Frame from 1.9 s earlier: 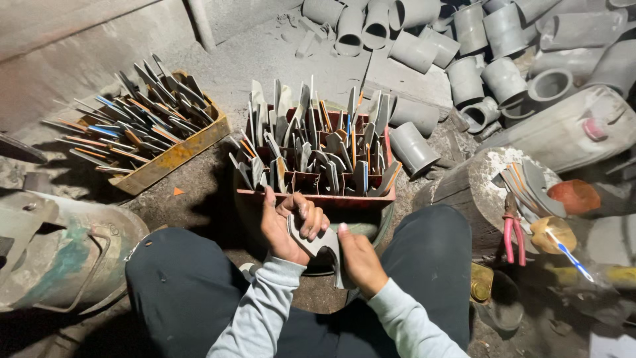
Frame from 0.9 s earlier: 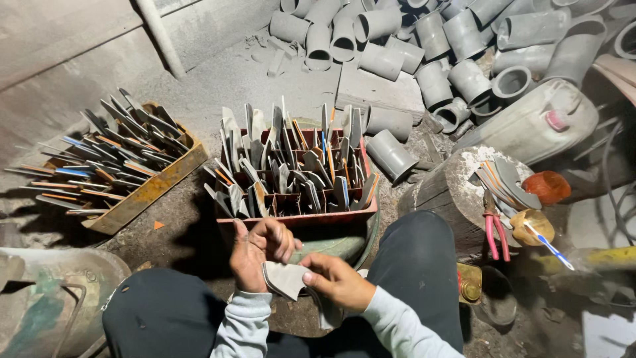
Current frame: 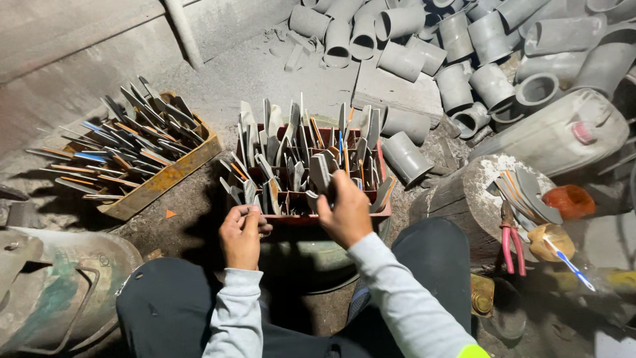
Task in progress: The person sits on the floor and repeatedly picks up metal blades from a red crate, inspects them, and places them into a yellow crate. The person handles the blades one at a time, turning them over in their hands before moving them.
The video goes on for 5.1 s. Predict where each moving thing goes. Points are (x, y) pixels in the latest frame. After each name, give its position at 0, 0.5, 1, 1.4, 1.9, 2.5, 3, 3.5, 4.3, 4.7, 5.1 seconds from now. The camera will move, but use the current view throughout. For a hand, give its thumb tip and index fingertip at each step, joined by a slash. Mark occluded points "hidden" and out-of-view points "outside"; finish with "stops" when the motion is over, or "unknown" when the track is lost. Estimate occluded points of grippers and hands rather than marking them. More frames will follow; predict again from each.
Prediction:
bunch of gray curved flat blades: (321, 176) (299, 185) (301, 199) stops
left hand: (255, 209)/(258, 210) (239, 209)/(239, 206) (273, 215)/(280, 218) (343, 261)/(356, 240) (300, 268)/(352, 252) (260, 288)/(300, 260) (271, 266)/(297, 224) (277, 286)/(275, 234) (311, 286)/(298, 229) (283, 293)/(288, 234) (255, 282)/(276, 234)
right hand: (323, 196)/(335, 188) (307, 208)/(311, 190) (327, 223)/(335, 236) (353, 224)/(346, 207) (346, 274)/(350, 246) (328, 235)/(325, 244) (318, 233)/(314, 245) (299, 258)/(303, 268) (308, 269)/(310, 269) (319, 259)/(325, 276) (317, 273)/(311, 274)

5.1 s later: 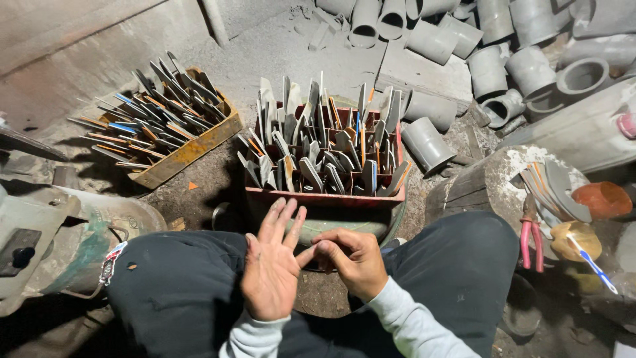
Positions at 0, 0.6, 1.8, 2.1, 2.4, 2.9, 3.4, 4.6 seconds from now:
bunch of gray notched flat blades: (286, 173) (286, 173) (286, 173) (286, 173) (281, 165) (293, 158) (279, 174) (295, 178)
left hand: (255, 244)/(281, 203) (246, 259)/(264, 206) (268, 175)/(246, 131) (265, 177)/(252, 150) (268, 181)/(256, 156) (271, 172)/(254, 142) (301, 182)/(278, 146) (284, 173)/(285, 167)
right hand: (319, 244)/(314, 245) (312, 258)/(317, 246) (290, 205)/(297, 187) (275, 189)/(302, 154) (277, 186)/(298, 153) (290, 160)/(305, 149) (287, 147)/(292, 158) (313, 200)/(311, 198)

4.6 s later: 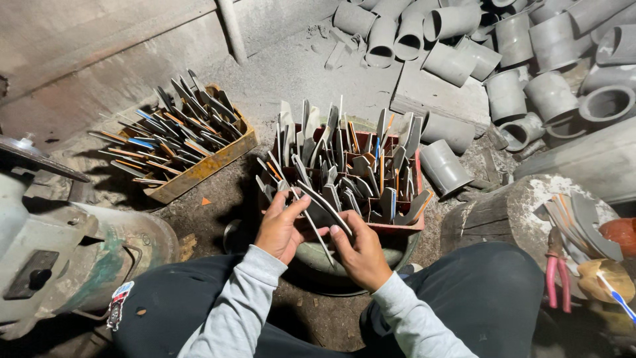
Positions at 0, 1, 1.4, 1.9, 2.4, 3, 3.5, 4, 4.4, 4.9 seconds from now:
bunch of gray notched flat blades: (320, 213) (322, 220) (353, 206) (322, 219) (316, 222) (314, 227) stops
left hand: (303, 199)/(304, 192) (294, 197)/(298, 197) (295, 193)/(290, 185) (307, 198)/(289, 197) (290, 195)/(305, 193) (299, 194)/(313, 192) (299, 192)/(319, 191) (297, 191)/(323, 194) (300, 183)/(308, 184) (299, 181)/(304, 186)
right hand: (332, 228)/(331, 224) (345, 236)/(346, 213) (363, 225)/(367, 224) (335, 241)/(342, 213) (341, 240)/(327, 221) (330, 253)/(322, 225) (329, 261)/(325, 227) (331, 260)/(325, 228) (344, 272)/(337, 230) (341, 277)/(346, 254)

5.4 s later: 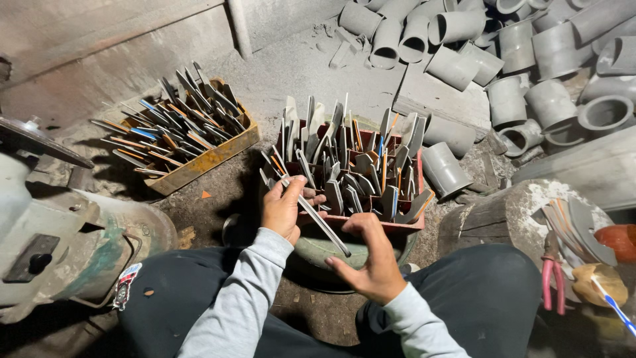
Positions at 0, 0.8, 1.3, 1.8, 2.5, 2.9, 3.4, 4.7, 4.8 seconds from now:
bunch of gray notched flat blades: (318, 219) (324, 221) (320, 229) (325, 222) (310, 164) (303, 190) stops
bunch of gray and whitish curved blades: (284, 187) (284, 187) (284, 187) (284, 187) (284, 187) (284, 187) (284, 188) (284, 175) (291, 174)
left hand: (300, 179)/(303, 181) (277, 161)/(306, 186) (276, 180)/(298, 212) (269, 163)/(296, 149) (266, 172)/(264, 173) (285, 190)/(242, 159) (271, 198)/(266, 169) (272, 185)/(265, 173) (283, 198)/(276, 175)
right hand: (329, 260)/(343, 226) (342, 240)/(330, 235) (338, 217)/(330, 238) (332, 216)/(323, 221) (312, 179)/(322, 178) (310, 202)/(318, 198) (273, 212)/(288, 201) (276, 178)/(287, 185) (286, 177)/(292, 186)

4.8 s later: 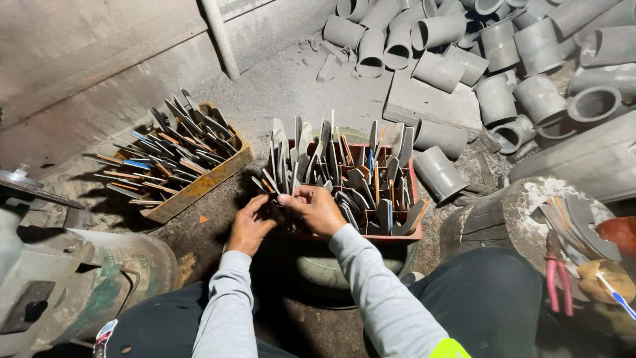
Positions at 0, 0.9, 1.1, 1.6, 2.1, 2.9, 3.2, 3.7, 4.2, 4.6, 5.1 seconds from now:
bunch of gray and whitish curved blades: (284, 197) (325, 206) (324, 214) (325, 244) (324, 243) (330, 244) (343, 248) (317, 237) (321, 243) (322, 241) (336, 240)
left hand: (281, 218)/(272, 195) (236, 185)/(251, 175) (263, 195)/(275, 186) (307, 229)/(307, 207) (302, 224)/(302, 211) (301, 218)/(305, 218) (303, 220)/(305, 217) (310, 220)/(304, 204) (302, 219)/(314, 208) (299, 217)/(314, 213) (287, 213)/(308, 207)
right hand: (281, 198)/(288, 205) (328, 213)/(324, 217) (327, 218)/(322, 220) (324, 258)/(338, 249) (335, 257)/(330, 244) (348, 242)/(339, 242) (372, 227)/(358, 239) (337, 262)/(323, 251) (327, 271)/(329, 251) (332, 265)/(332, 256) (371, 238)/(356, 253)

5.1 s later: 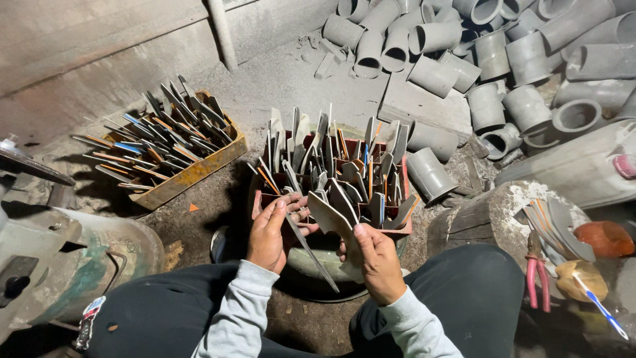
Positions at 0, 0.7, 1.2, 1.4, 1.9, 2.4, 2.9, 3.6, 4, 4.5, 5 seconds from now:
bunch of gray and whitish curved blades: (326, 227) (316, 228) (314, 230) (320, 229) (308, 231) (315, 230) (313, 233) (314, 241) (311, 238) (314, 229) (311, 231)
left hand: (279, 200)/(299, 196) (287, 204)/(304, 201) (280, 202)/(292, 205) (271, 205)/(269, 194) (279, 211)/(293, 209) (299, 207)/(305, 203) (299, 205)/(308, 199) (283, 200)/(295, 199) (284, 204)/(291, 203) (302, 208)/(307, 204) (268, 205)/(260, 192)
right hand: (359, 227)/(344, 242) (324, 250)/(323, 244) (334, 240)/(334, 249) (348, 243)/(348, 248) (332, 256)/(319, 215) (330, 245)/(324, 220) (326, 254)/(316, 228) (339, 274)/(325, 240) (332, 259)/(321, 234) (326, 255)/(323, 224) (341, 253)/(342, 234)

